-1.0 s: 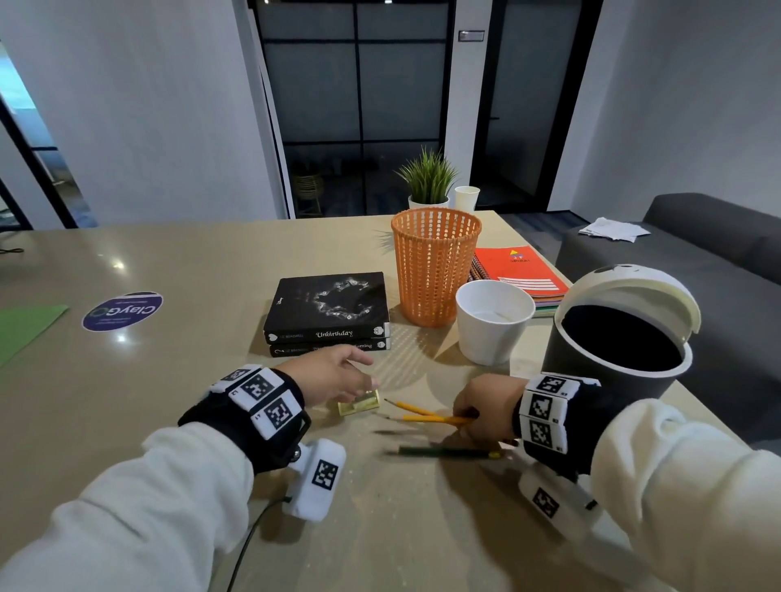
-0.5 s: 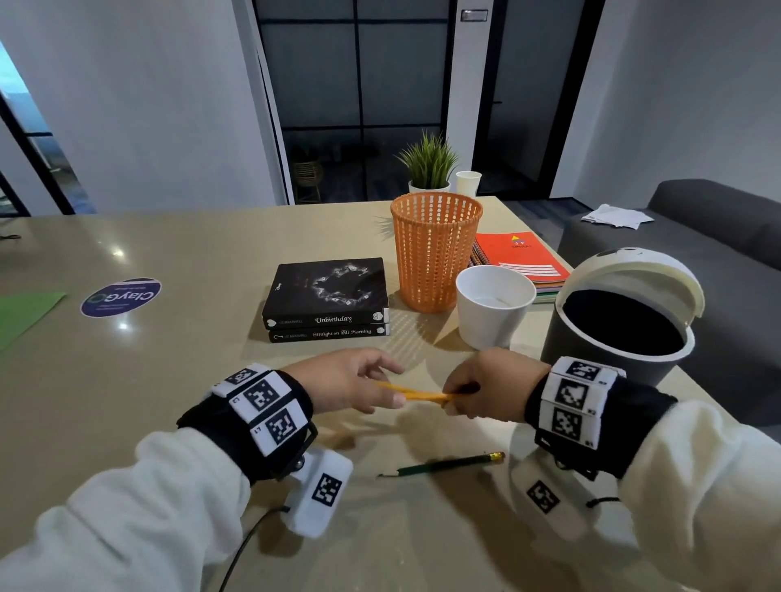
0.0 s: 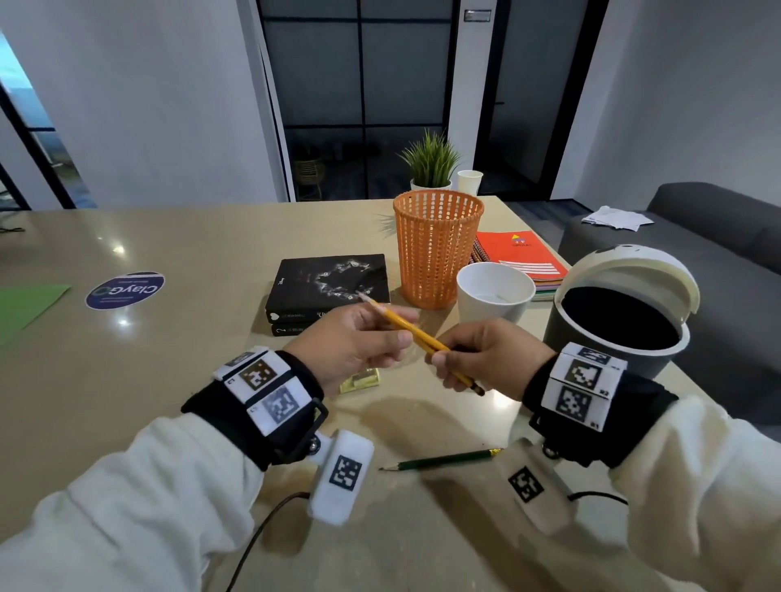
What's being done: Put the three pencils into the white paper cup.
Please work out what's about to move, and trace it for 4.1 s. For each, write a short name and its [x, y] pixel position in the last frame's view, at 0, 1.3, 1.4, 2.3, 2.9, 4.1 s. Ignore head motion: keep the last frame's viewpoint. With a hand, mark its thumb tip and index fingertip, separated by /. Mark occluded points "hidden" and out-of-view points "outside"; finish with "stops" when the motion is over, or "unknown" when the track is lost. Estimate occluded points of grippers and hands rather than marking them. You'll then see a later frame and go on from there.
pair of yellow pencils: [422, 338] [378, 367] [387, 362] [362, 294] [371, 265] [414, 300]
green pencil: [442, 460] [427, 340] [413, 336] [371, 270] [377, 241] [430, 281]
wide white paper cup: [493, 299] [493, 299] [493, 299] [495, 288] [464, 319] [451, 329]
left hand: [409, 337]/[417, 320] [377, 333]/[384, 337] [389, 327]/[395, 328] [362, 270]/[366, 275] [370, 242]/[373, 246] [429, 288]/[418, 291]
right hand: [430, 354]/[430, 365] [439, 351]/[442, 353] [425, 349]/[428, 351] [470, 311]/[474, 295] [465, 330]/[448, 321] [459, 335]/[439, 335]

